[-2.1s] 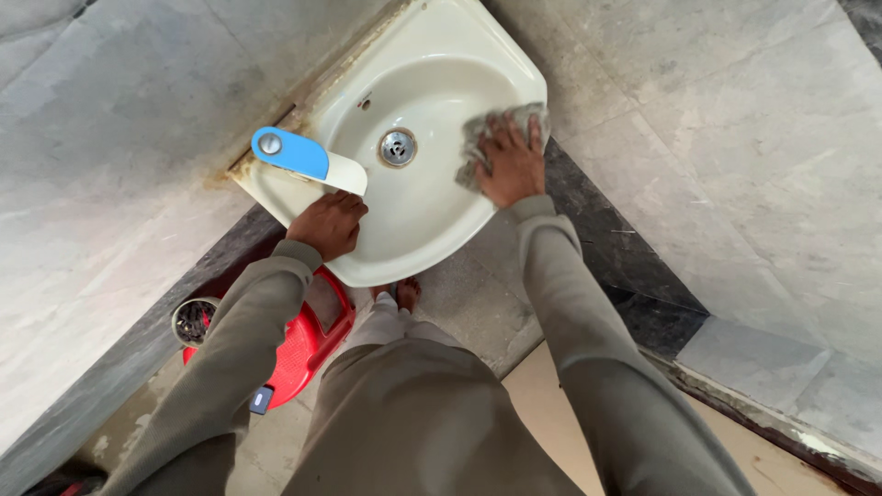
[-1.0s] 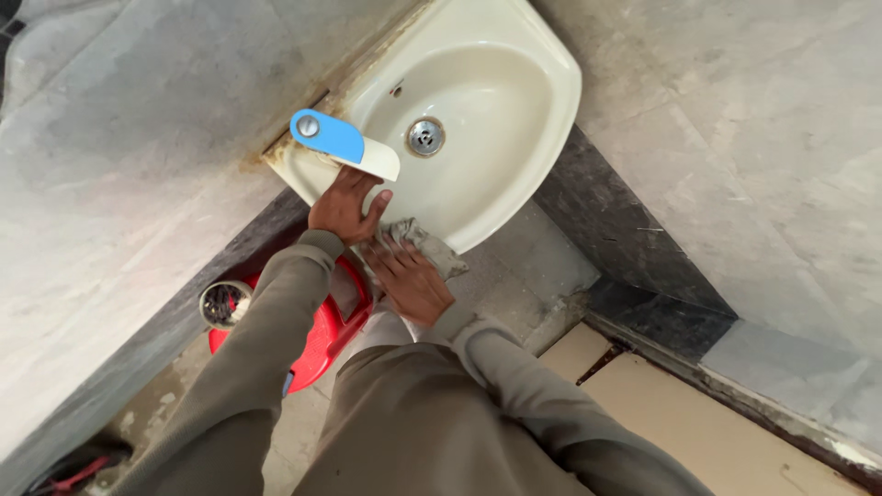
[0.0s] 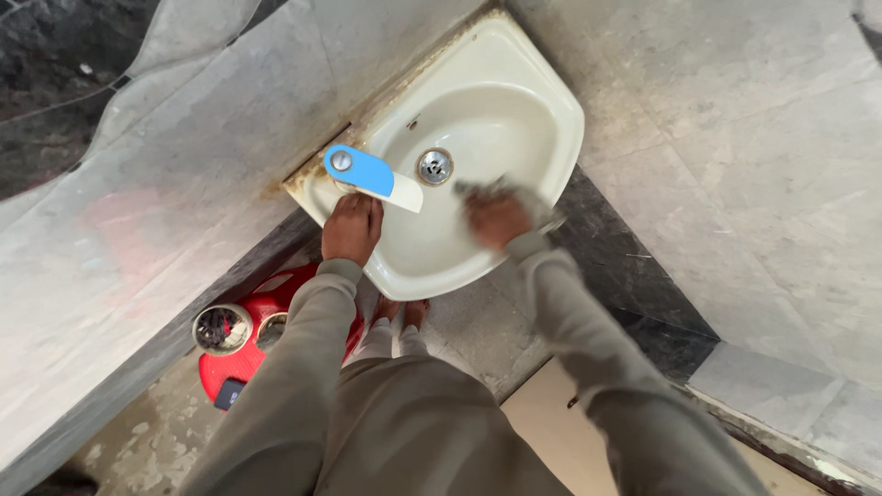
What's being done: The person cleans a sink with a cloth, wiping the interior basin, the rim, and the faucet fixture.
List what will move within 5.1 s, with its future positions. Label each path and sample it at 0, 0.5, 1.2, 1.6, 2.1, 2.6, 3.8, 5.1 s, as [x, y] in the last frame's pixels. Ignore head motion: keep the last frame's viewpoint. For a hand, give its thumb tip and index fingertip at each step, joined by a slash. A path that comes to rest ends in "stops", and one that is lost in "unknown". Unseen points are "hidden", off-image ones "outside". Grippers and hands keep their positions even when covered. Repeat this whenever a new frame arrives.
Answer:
grey cleaning cloth: [507, 205] [440, 289] [488, 131] [414, 175] [448, 242] [566, 80] [406, 234] [413, 191]
right hand: [473, 212]/[470, 193] [445, 265]/[434, 263] [462, 150]/[488, 120] [403, 203]/[393, 182] [456, 268]/[445, 255] [563, 82]/[578, 59] [402, 228]/[394, 213] [407, 150]/[399, 161]

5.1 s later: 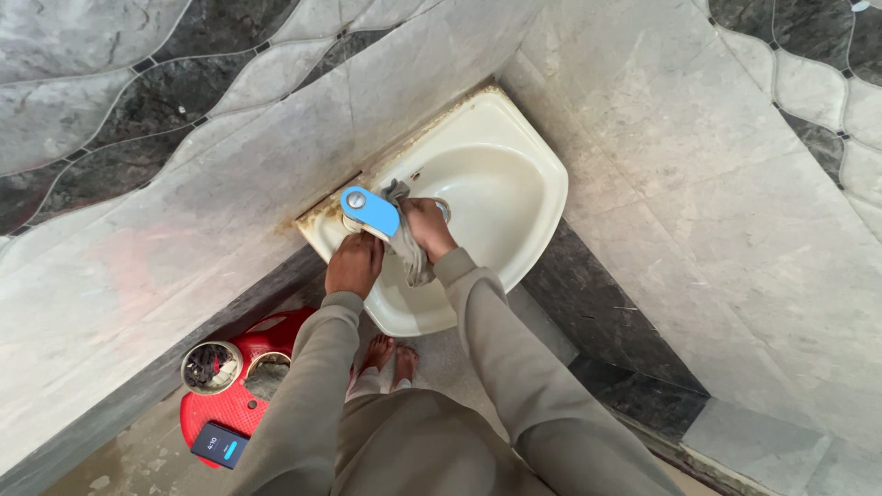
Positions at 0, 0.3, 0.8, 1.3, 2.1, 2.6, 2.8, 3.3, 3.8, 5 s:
grey cleaning cloth: [407, 237] [435, 255] [400, 238] [400, 244] [350, 222] [390, 244] [415, 254] [433, 248] [455, 244] [345, 192]
left hand: [379, 243]/[374, 243] [378, 241]/[372, 244] [376, 249]/[373, 242] [377, 245]/[370, 247] [370, 255]/[363, 240] [374, 258]/[365, 244] [357, 248]/[358, 246] outside outside [280, 438]/[227, 444]
right hand: [404, 199]/[395, 209] [440, 236]/[420, 232] [403, 211]/[399, 212] [411, 219]/[404, 222] [367, 241]/[342, 207] [414, 283]/[413, 248] [441, 276]/[440, 250] [455, 258]/[453, 243] [475, 240]/[467, 221] [373, 203]/[367, 171]

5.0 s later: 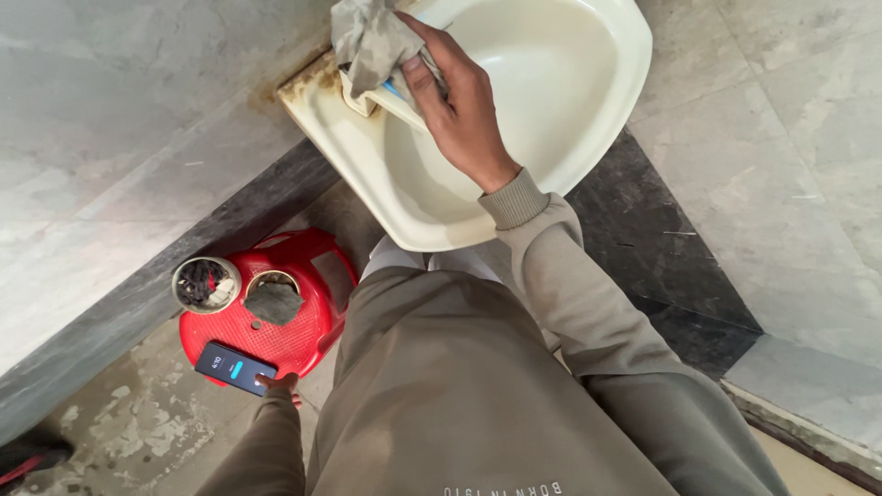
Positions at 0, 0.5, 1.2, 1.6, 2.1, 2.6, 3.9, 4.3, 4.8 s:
grey cleaning cloth: [372, 41] [380, 43] [375, 30] [466, 84] [517, 95] [513, 115] [459, 137] [430, 192] [442, 182]
left hand: [301, 367]/[249, 370] [296, 367]/[248, 383] [276, 365]/[264, 376] [288, 340]/[274, 350] [326, 346]/[319, 344] [310, 356]/[295, 349] [301, 336]/[299, 339] [354, 240]/[355, 237] [409, 188]/[419, 159]
right hand: [409, 58]/[401, 11] [413, 54]/[405, 8] [413, 43]/outside [508, 65]/[475, 37] [564, 78]/[527, 48] [551, 96]/[517, 79] [461, 152]/[473, 143] [450, 210]/[462, 214] [448, 206]/[460, 213]

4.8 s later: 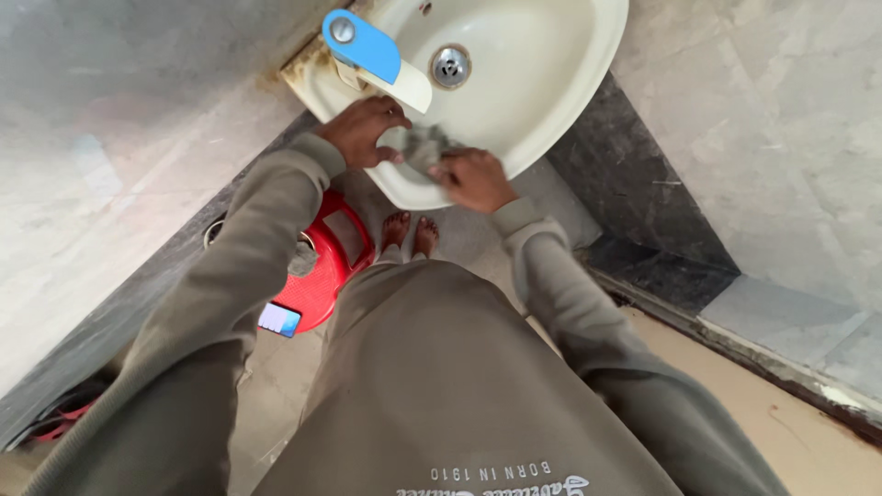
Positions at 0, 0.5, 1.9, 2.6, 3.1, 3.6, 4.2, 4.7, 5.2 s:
grey cleaning cloth: [429, 149] [477, 121] [491, 112] [417, 164] [529, 85] [437, 171] [636, 107] [526, 74] [495, 195]
left hand: [396, 154]/[405, 127] [396, 134]/[394, 127] [392, 131]/[383, 128] [385, 126]/[379, 120] [390, 129]/[384, 123] [393, 116]/[390, 112] [392, 118]/[389, 113] [392, 124]/[387, 121] [386, 125]/[381, 121]
right hand: [434, 172]/[446, 179] [477, 152]/[478, 154] [506, 124]/[514, 125] [418, 186]/[429, 179] [539, 108]/[548, 87] [467, 168]/[459, 189] [686, 127]/[657, 76] [525, 102]/[513, 86] [522, 193]/[519, 183]

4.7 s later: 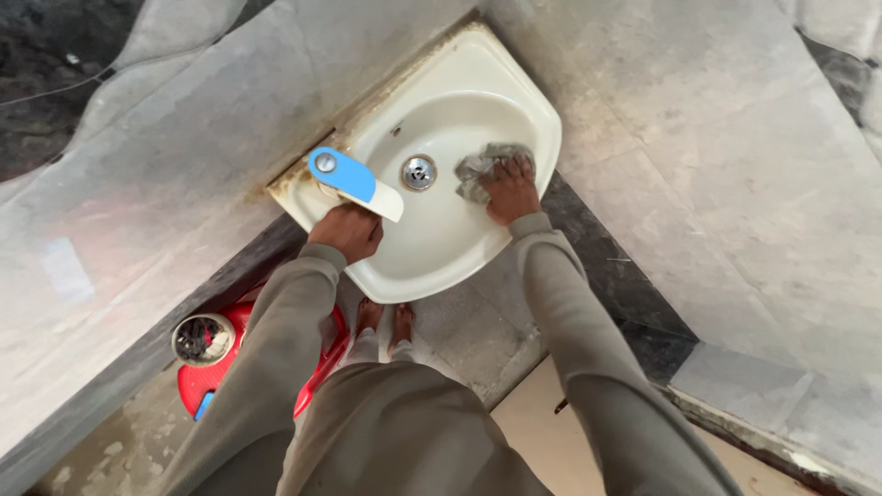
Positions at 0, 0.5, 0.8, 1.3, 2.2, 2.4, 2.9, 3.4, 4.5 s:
grey cleaning cloth: [491, 169] [472, 277] [552, 242] [409, 247] [403, 218] [382, 247] [537, 277] [452, 169] [501, 255]
left hand: [376, 226]/[370, 222] [370, 226]/[365, 222] [370, 229]/[367, 225] [371, 226]/[370, 220] [363, 230]/[366, 207] [359, 234]/[367, 212] [361, 223]/[371, 207] [361, 221]/[369, 210] [369, 215]/[377, 207]
right hand: [492, 193]/[480, 178] [496, 276]/[492, 262] [570, 238]/[570, 221] [421, 271]/[426, 268] [378, 253]/[372, 220] [393, 275]/[377, 259] [548, 281]/[554, 259] [452, 189]/[460, 155] [531, 255]/[516, 244]

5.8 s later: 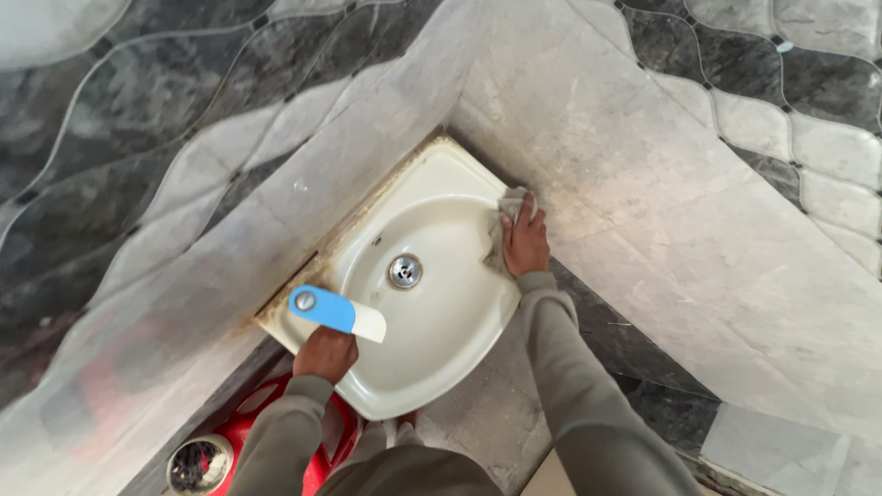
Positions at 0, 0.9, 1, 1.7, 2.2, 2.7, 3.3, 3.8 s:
grey cleaning cloth: [509, 227] [387, 231] [361, 254] [472, 381] [488, 307] [410, 281] [494, 294] [459, 343]
left hand: [347, 338]/[347, 336] [353, 333]/[352, 327] [356, 332]/[355, 314] [358, 334]/[353, 321] [357, 338]/[350, 327] [363, 339]/[354, 340] [364, 333]/[356, 332] [364, 332]/[358, 331]
right hand: [505, 219]/[529, 195] [371, 266]/[374, 230] [356, 309]/[348, 278] [499, 372]/[487, 363] [457, 322]/[463, 297] [379, 311]/[384, 277] [482, 287]/[466, 272] [429, 361]/[414, 358]

